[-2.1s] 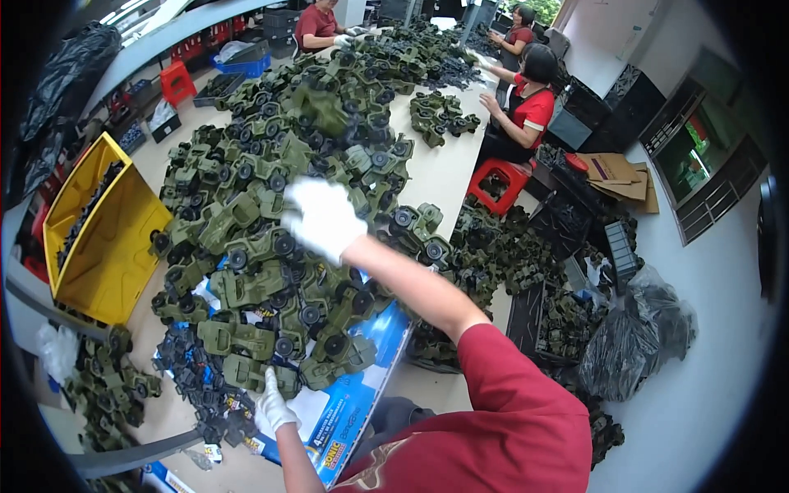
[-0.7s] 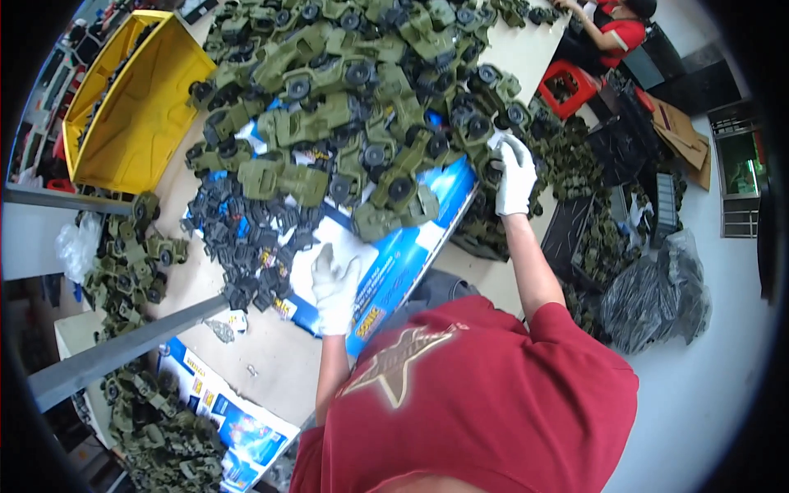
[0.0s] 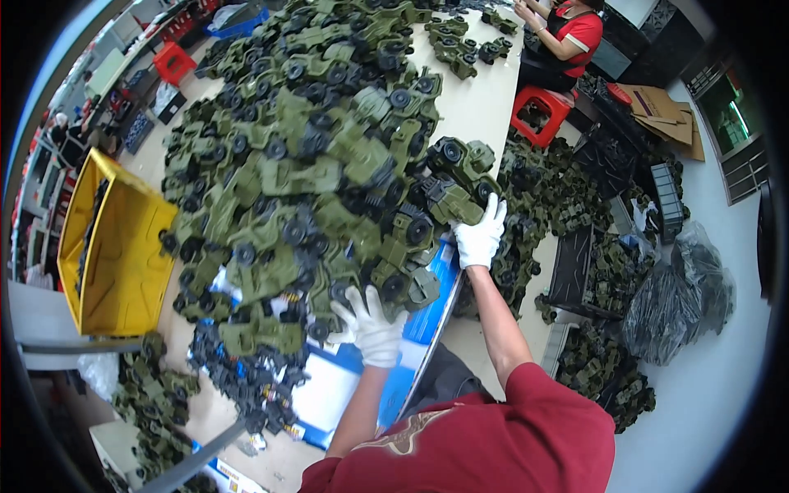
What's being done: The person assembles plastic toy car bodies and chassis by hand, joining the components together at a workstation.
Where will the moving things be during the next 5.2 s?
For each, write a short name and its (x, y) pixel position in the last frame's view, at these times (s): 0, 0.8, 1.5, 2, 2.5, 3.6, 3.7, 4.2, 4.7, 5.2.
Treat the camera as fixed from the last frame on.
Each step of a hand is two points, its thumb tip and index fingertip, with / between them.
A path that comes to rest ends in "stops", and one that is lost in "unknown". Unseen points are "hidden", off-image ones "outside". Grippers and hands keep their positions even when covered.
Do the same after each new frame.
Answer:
green toy jeep: hidden hidden (319, 319) (319, 319) (319, 319) (314, 309) (304, 184) hidden hidden hidden
green toy jeep: hidden hidden (272, 281) (272, 281) (350, 99) hidden hidden hidden hidden hidden
green toy jeep: hidden hidden hidden hidden hidden (230, 330) (230, 330) (248, 279) (273, 289) (383, 111)
green toy jeep: hidden hidden hidden hidden hidden hidden hidden hidden (415, 170) (430, 193)
left hand: (405, 313)/(371, 288) (491, 168)/(472, 151) (263, 322)/(223, 351) (275, 315)/(243, 353) (236, 311)/(220, 328) (274, 305)/(270, 287) (228, 238)/(255, 211) (265, 292)/(251, 295) (269, 290)/(264, 284) (338, 295)/(340, 289)
right hand: (451, 219)/(495, 194) (515, 118)/(520, 113) (333, 263)/(315, 220) (291, 232)/(292, 198) (394, 99)/(388, 105) (384, 187)/(361, 178) (411, 73)/(413, 34) (420, 197)/(448, 165) (440, 76)/(432, 72) (423, 95)/(388, 94)

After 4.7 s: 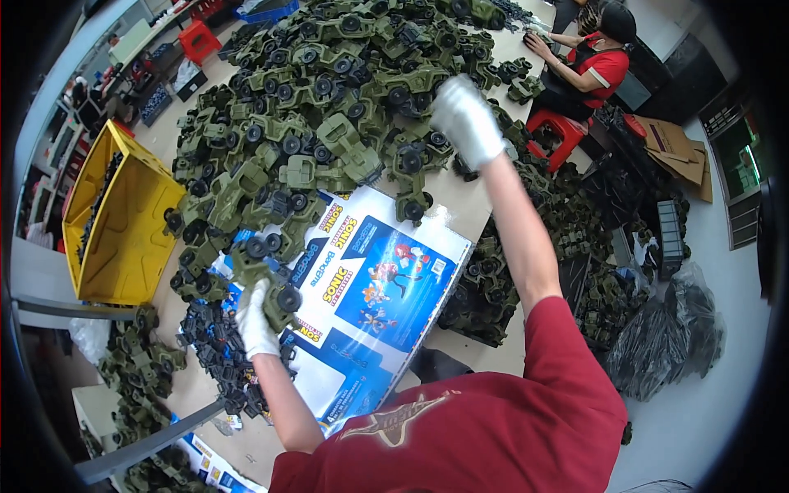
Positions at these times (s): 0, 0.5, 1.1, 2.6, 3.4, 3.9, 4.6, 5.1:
green toy jeep: (266, 281) (381, 130) hidden hidden hidden hidden hidden hidden
green toy jeep: (412, 185) (425, 207) (437, 226) (326, 62) hidden hidden hidden hidden
green toy jeep: (197, 277) (197, 277) (197, 277) (183, 289) (228, 346) (370, 106) (293, 81) hidden
green toy jeep: hidden (288, 237) (288, 237) (288, 237) (288, 237) (288, 237) (288, 237) (305, 240)
left hand: (263, 282)/(259, 275) (326, 294)/(330, 289) (364, 349)/(357, 347) (216, 278)/(203, 266) (308, 354)/(267, 350) (367, 315)/(321, 289) (293, 320)/(270, 310) (354, 337)/(335, 324)
right hand: (445, 97)/(438, 91) (423, 116)/(392, 111) (435, 220)/(431, 216) (319, 124)/(311, 70) (281, 73)/(262, 30) (387, 82)/(335, 101) (297, 109)/(275, 74) (300, 270)/(273, 266)

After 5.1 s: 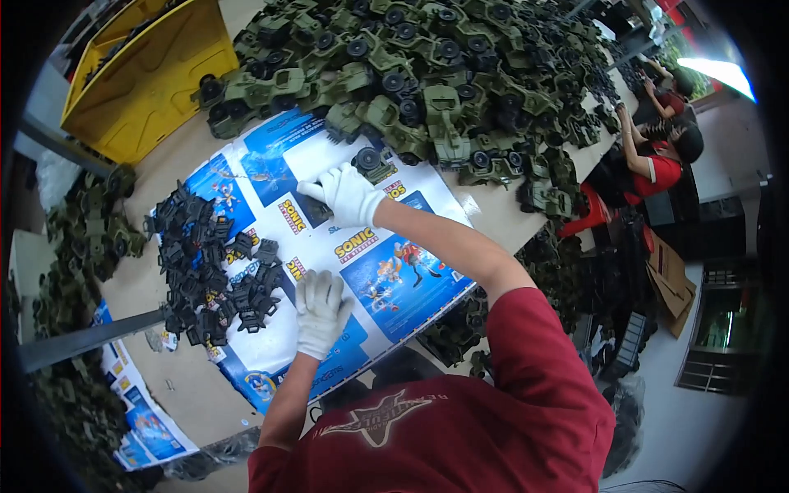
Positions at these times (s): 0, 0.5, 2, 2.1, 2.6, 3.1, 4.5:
green toy jeep: (355, 179) (399, 113) hidden hidden hidden hidden hidden
pile of black plastic parts: (210, 265) (210, 265) (209, 264) (208, 265) (192, 290) (189, 258) (184, 246)
left hand: (347, 301)/(336, 280) (359, 305)/(346, 284) (205, 293)/(170, 301) (207, 295)/(176, 298) (185, 323)/(184, 311) (163, 375)/(145, 368) (213, 276)/(180, 257)
right hand: (329, 207)/(304, 188) (406, 106)/(408, 80) (295, 318)/(281, 262) (275, 311)/(256, 262) (205, 324)/(190, 294) (244, 363)/(252, 313) (211, 266)/(221, 236)

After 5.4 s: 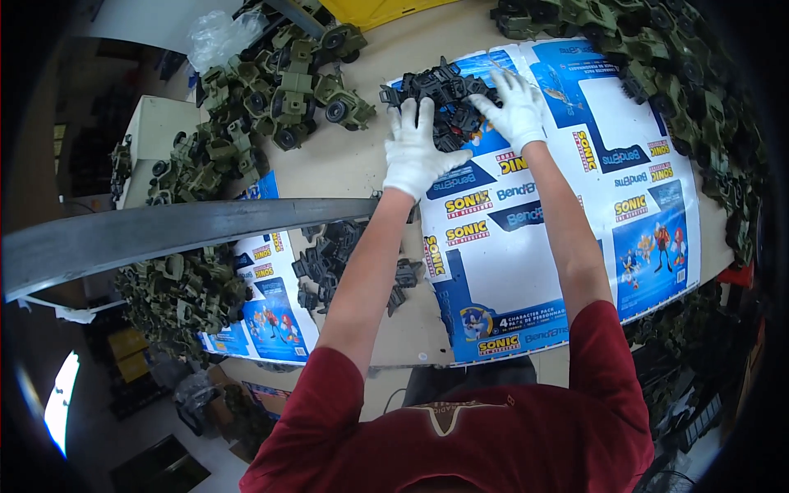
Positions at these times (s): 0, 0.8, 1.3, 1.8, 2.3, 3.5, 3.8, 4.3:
pile of black plastic parts: (446, 105) (383, 211) (355, 248) (341, 264) (320, 281) (306, 286) stops
green toy jeep: hidden hidden hidden hidden (283, 124) (295, 122) (287, 188) (242, 312)
left hand: (461, 154)/(424, 103) (409, 262)/(396, 240) (441, 254)/(438, 234) (377, 296)/(354, 275) (299, 303)/(277, 295) (300, 302)/(286, 294) (301, 294)/(288, 287) (269, 312)/(273, 289)
right hand: (481, 92)/(504, 68) (422, 62)/(444, 44) (347, 174)/(348, 166) (388, 233)/(392, 192) (332, 273)/(348, 235) (303, 124)/(324, 84) (289, 152)/(295, 123) (298, 314)/(278, 286)

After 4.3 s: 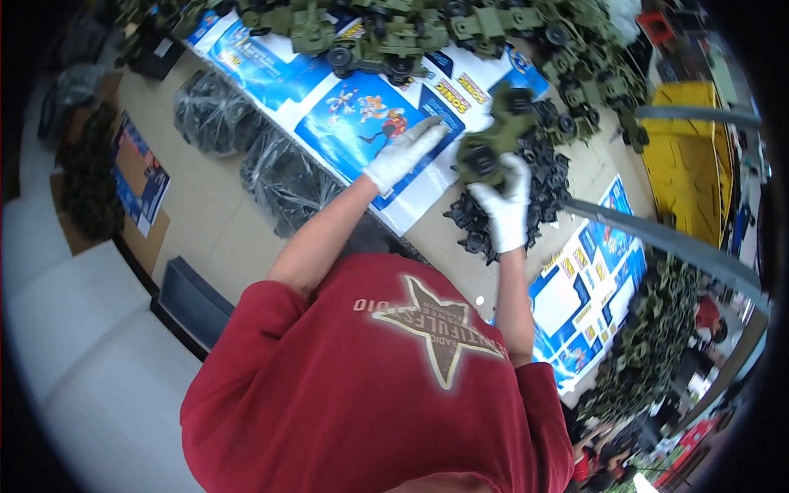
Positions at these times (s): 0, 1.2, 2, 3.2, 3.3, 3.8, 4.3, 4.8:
green toy jeep: (496, 138) (446, 158) (430, 236) (421, 250) (422, 252) (426, 262) (425, 271) (422, 270)
black plastic bumper part: hidden (520, 146) (484, 211) (477, 208) (481, 208) (481, 213) stops
left hand: (441, 139)/(440, 120) (421, 146)/(442, 101) (440, 244)/(454, 202) (441, 242)/(446, 210) (444, 245)/(451, 208) (444, 252)/(447, 219) (446, 254)/(447, 229) (446, 254)/(445, 230)
right hand: (474, 185)/(503, 156) (508, 149)/(519, 139) (489, 218)/(497, 194) (492, 232)/(478, 198) (496, 230)/(478, 197) (496, 237)/(481, 203) (495, 245)/(483, 211) (493, 243)/(482, 207)

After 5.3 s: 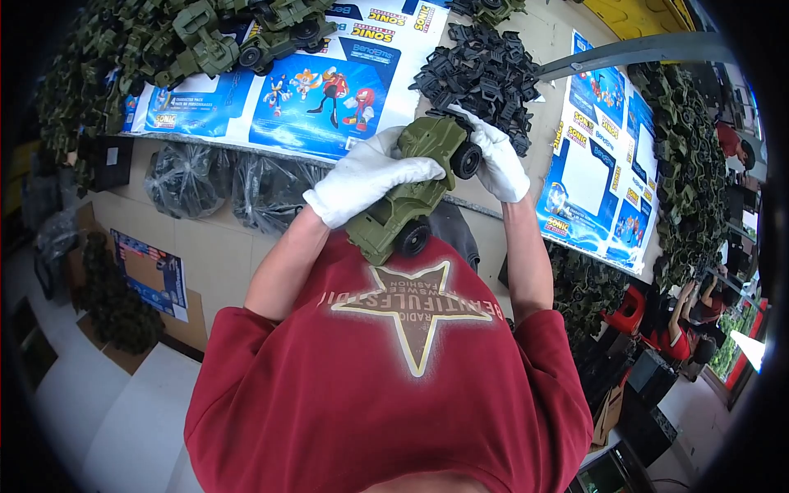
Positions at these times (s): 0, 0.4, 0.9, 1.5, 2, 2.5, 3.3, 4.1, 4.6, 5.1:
green toy jeep: (412, 187) (414, 193) (409, 201) (408, 195) (408, 200) (407, 202) (414, 196) (420, 212) (419, 220) (416, 226)
black plastic bumper part: (451, 117) (452, 120) (448, 132) (450, 127) (450, 126) (446, 129) (441, 120) (431, 137) (436, 144) (433, 150)
left hand: (436, 166)/(428, 146) (441, 173)/(434, 150) (458, 185)/(431, 151) (455, 167)/(429, 148) (455, 165)/(432, 154) (454, 165)/(430, 155) (440, 163)/(426, 102) (459, 185)/(426, 127) (457, 193)/(432, 140) (448, 205)/(425, 141)
right hand: (478, 129)/(447, 110) (479, 133)/(449, 113) (462, 147)/(447, 122) (477, 130)/(448, 118) (474, 131)/(446, 121) (460, 147)/(448, 125) (433, 190)/(437, 114) (464, 138)/(435, 131) (434, 207)/(439, 138) (432, 179)/(446, 142)

